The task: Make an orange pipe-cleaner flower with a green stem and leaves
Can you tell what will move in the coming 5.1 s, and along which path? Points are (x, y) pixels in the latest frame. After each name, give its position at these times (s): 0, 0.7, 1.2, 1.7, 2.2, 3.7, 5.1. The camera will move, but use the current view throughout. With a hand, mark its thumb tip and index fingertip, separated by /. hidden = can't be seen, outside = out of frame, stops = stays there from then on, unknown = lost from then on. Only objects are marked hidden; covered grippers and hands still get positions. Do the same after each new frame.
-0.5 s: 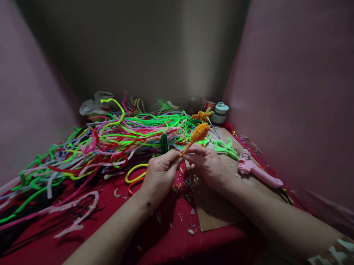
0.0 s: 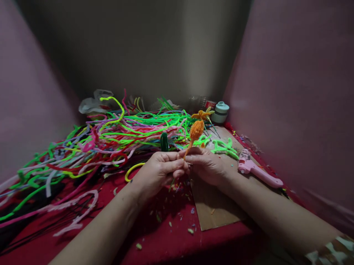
orange pipe-cleaner flower with stem: (194, 136) (197, 137) (196, 136) (200, 142) (195, 134) stops
left hand: (189, 161)/(188, 168) (183, 158)/(183, 168) (188, 160)/(186, 166) (177, 162)/(181, 163) (186, 159)/(182, 171) (185, 159)/(184, 168) (185, 163)/(185, 165)

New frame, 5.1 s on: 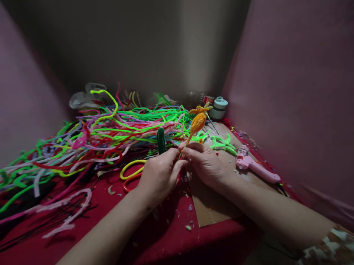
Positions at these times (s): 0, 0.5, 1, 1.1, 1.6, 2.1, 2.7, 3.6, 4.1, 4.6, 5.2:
orange pipe-cleaner flower with stem: (195, 129) (196, 128) (195, 129) (196, 129) (195, 129) (194, 128) (197, 130) (198, 131) (196, 132) (189, 135) (187, 137)
dark green pipe-cleaner leaf: (161, 142) (161, 142) (161, 142) (161, 142) (161, 142) (161, 142) (161, 142) (161, 142) (161, 148) (167, 140) (182, 139)
left hand: (183, 160)/(183, 162) (185, 157)/(181, 168) (187, 158)/(186, 164) (187, 161)/(184, 162) (184, 157)/(184, 163) (185, 155)/(183, 165) (184, 159)/(183, 158) (187, 159)/(186, 167) (160, 154)/(154, 160) (174, 155)/(173, 159) (182, 153)/(178, 152)
right hand: (184, 152)/(183, 148) (184, 152)/(179, 148) (184, 150)/(181, 149) (184, 149)/(181, 148) (183, 150)/(180, 148) (183, 153)/(177, 147) (183, 152)/(179, 150) (184, 155)/(181, 151) (183, 149)/(183, 151) (181, 156)/(179, 157) (180, 160)/(181, 162)

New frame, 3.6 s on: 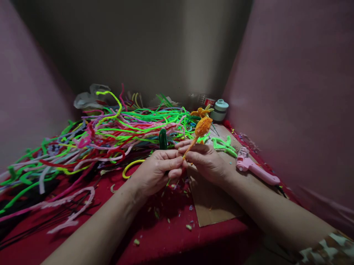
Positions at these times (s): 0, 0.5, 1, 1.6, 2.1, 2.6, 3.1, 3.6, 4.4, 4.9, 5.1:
orange pipe-cleaner flower with stem: (200, 132) (198, 133) (191, 136) (189, 138) (193, 134) (193, 134) (195, 133) (197, 135) (194, 137) stops
dark green pipe-cleaner leaf: (163, 140) (163, 148) (169, 140) (184, 139) (185, 136) (185, 135) (189, 134) (187, 140) (186, 143) (184, 146) (185, 142)
left hand: (189, 159)/(187, 167) (162, 154)/(156, 160) (176, 155)/(174, 159) (183, 153)/(180, 153) (188, 158)/(181, 155) (187, 157)/(181, 160) (187, 158)/(187, 159) (183, 155)/(181, 159) (181, 159)/(182, 161) (179, 164)/(181, 164) (179, 163)/(180, 167)
right hand: (186, 156)/(183, 152) (185, 150)/(184, 151) (183, 157)/(181, 158) (182, 160)/(183, 163) (183, 154)/(186, 159) (184, 152)/(188, 166) (185, 153)/(187, 161) (185, 154)/(180, 160) (184, 156)/(181, 165) (183, 158)/(183, 168) (184, 157)/(184, 168)

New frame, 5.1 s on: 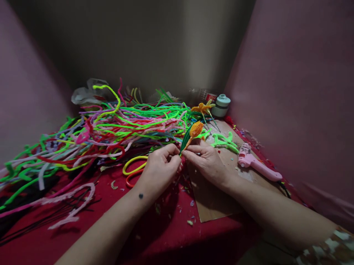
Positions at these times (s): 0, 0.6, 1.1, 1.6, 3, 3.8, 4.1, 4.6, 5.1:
orange pipe-cleaner flower with stem: (194, 134) (199, 125) (200, 122) (204, 132) (207, 125) (206, 122) (205, 122) (199, 119) (205, 121)
dark green pipe-cleaner leaf: (186, 138) (203, 132) (212, 131) (216, 137) (198, 124) (195, 123) (197, 135) (207, 126) (214, 126)
left hand: (179, 159)/(181, 163) (182, 152)/(182, 156) (189, 158)/(190, 159) (190, 165)/(188, 173) (188, 156)/(186, 163) (186, 152)/(183, 160) (191, 156)/(191, 164) (187, 150)/(186, 162) (190, 157)/(192, 167)
right hand: (185, 153)/(185, 164) (184, 154)/(180, 145) (187, 154)/(179, 148) (189, 160)/(182, 158) (188, 157)/(189, 153) (188, 149)/(185, 145) (192, 154)/(184, 148) (186, 150)/(180, 144) (192, 155)/(187, 150)

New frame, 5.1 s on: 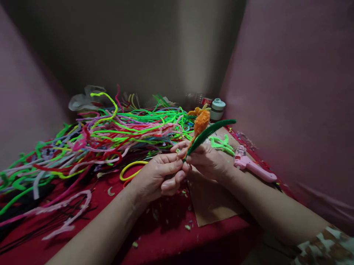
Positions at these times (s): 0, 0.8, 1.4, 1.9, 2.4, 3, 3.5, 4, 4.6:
orange pipe-cleaner flower with stem: (200, 126) (204, 123) (200, 130) (202, 125) (201, 130) (193, 124) (191, 125) stops
dark green pipe-cleaner leaf: (208, 131) (196, 125) (191, 127) (191, 135) (206, 134) (200, 128) (200, 127) (198, 129) (201, 131)
left hand: (186, 162)/(188, 171) (185, 157)/(184, 165) (183, 159)/(184, 162) (185, 156)/(186, 163) (182, 159)/(182, 165) (183, 155)/(184, 164) (183, 157)/(185, 165) (186, 158)/(187, 165) (187, 160)/(189, 167)
right hand: (187, 159)/(182, 155) (188, 158)/(183, 151) (182, 153)/(176, 147) (188, 156)/(182, 150) (183, 154)/(180, 150) (184, 156)/(177, 152) (183, 157)/(179, 157) (185, 157)/(184, 162) (185, 159)/(179, 157)

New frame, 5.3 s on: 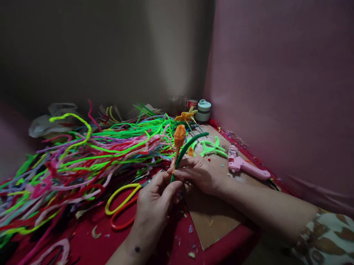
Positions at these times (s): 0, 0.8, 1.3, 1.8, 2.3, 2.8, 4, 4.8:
orange pipe-cleaner flower with stem: (179, 141) (180, 136) (184, 137) (191, 143) (188, 141) stops
dark green pipe-cleaner leaf: (187, 146) (185, 143) (188, 144) (184, 143) (180, 143) (179, 146) (183, 153) (193, 150)
left hand: (183, 181)/(180, 180) (177, 178)/(180, 183) (178, 180)/(180, 183) (169, 181)/(175, 179) (174, 178)/(171, 194) (175, 177)/(179, 185) (173, 176)/(172, 190) (174, 181)/(172, 174)
right hand: (177, 172)/(172, 174) (176, 177)/(169, 174) (177, 176)/(172, 172) (172, 178)/(167, 172) (176, 175)/(167, 171) stops

